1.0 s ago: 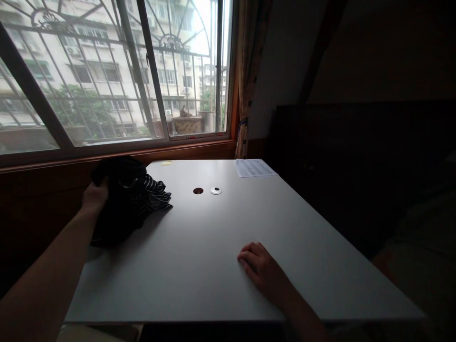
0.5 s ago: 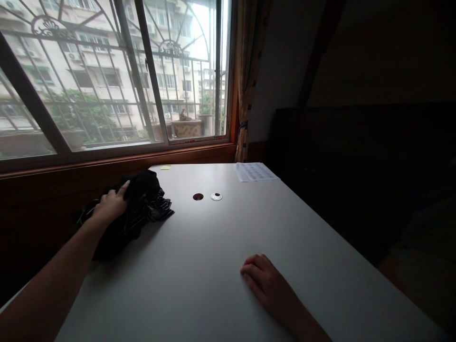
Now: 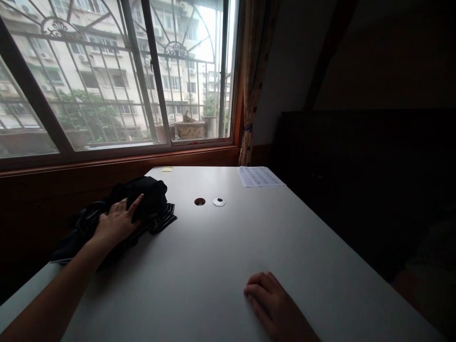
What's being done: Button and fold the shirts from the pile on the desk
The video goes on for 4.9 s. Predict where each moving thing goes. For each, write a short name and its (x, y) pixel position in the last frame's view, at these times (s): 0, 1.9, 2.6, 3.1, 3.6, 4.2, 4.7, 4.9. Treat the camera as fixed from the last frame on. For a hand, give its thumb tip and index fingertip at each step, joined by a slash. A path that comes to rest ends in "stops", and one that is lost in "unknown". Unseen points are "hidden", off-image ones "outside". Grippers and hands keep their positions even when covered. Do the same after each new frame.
dark shirt with white stripes: (118, 231) (109, 219) stops
left hand: (141, 215)/(139, 195) (126, 227)/(127, 208) (127, 228)/(128, 209) (127, 228)/(132, 210) (167, 261)/(177, 238) (177, 274)/(187, 247) (186, 281)/(194, 243) (201, 281)/(208, 239)
right hand: (254, 297)/(245, 297) (254, 287)/(247, 291) (253, 284)/(247, 288) (252, 286)/(246, 289) (256, 288)/(246, 274) (247, 278)/(238, 261) (238, 281)/(231, 248) (220, 282)/(216, 242)

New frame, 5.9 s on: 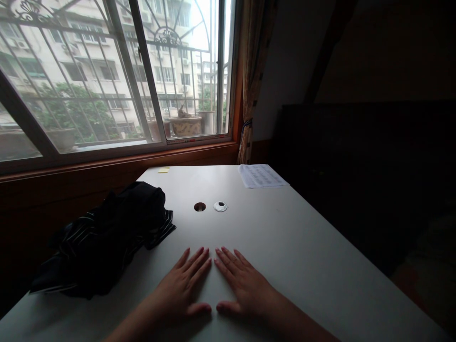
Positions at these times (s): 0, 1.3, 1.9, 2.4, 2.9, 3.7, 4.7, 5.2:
black polo shirt: (137, 208) (137, 208) (137, 208) (137, 208) (137, 208) (198, 258) (239, 250) (268, 239)

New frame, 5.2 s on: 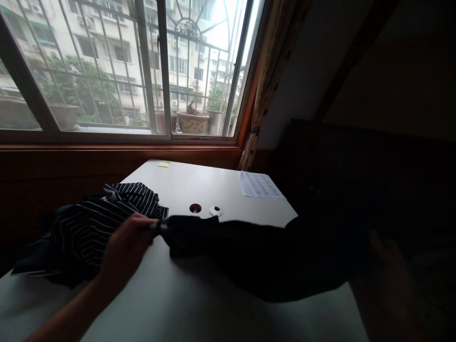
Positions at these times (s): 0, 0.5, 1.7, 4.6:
black polo shirt: (260, 255) (189, 251) (203, 279) (211, 258)
left hand: (157, 230)/(159, 225) (184, 167)/(184, 165) (152, 283)/(163, 250) unknown

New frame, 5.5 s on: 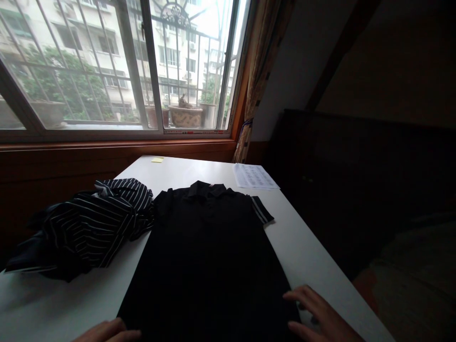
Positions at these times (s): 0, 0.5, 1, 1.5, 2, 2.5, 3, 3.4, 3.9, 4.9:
black polo shirt: (207, 264) (209, 275) (212, 289) (206, 280) (212, 269) (214, 258) stops

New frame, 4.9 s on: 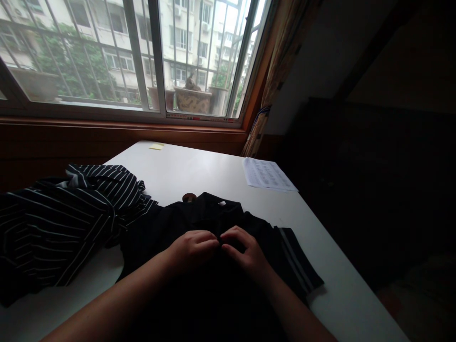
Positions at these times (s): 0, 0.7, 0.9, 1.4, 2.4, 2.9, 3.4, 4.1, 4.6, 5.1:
left hand: (215, 248)/(218, 248) (218, 247)/(215, 246) (218, 247)/(217, 243) (217, 249)/(217, 242) (215, 244)/(217, 232) (214, 243)/(216, 242) (214, 243)/(213, 239) (209, 233)/(213, 232) (208, 233)/(212, 226) (217, 234)/(222, 231)
right hand: (224, 246)/(222, 240) (221, 249)/(223, 247) (222, 250)/(223, 247) (223, 243)/(222, 245) (221, 250)/(223, 249) (219, 248)/(218, 251) (220, 246)/(220, 249) (226, 240)/(224, 242) (217, 235)/(222, 233) (228, 232)/(228, 236)

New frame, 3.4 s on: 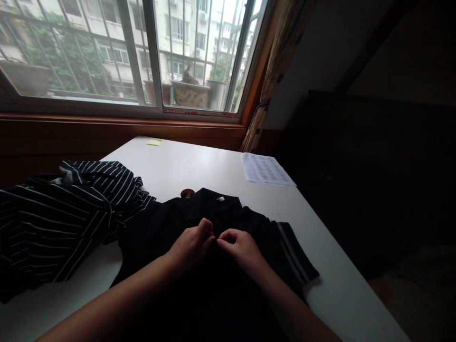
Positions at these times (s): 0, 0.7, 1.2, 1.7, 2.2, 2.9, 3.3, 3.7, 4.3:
left hand: (212, 237)/(211, 233) (207, 228)/(211, 227) (206, 228)/(210, 221) (215, 229)/(220, 226) (217, 226)/(219, 228) (215, 223)/(218, 224) stops
right hand: (218, 241)/(218, 243) (224, 235)/(222, 236) (215, 229)/(220, 228) (226, 226)/(226, 231) (231, 232)/(231, 232) (226, 224)/(228, 228) (223, 226)/(224, 228) stops

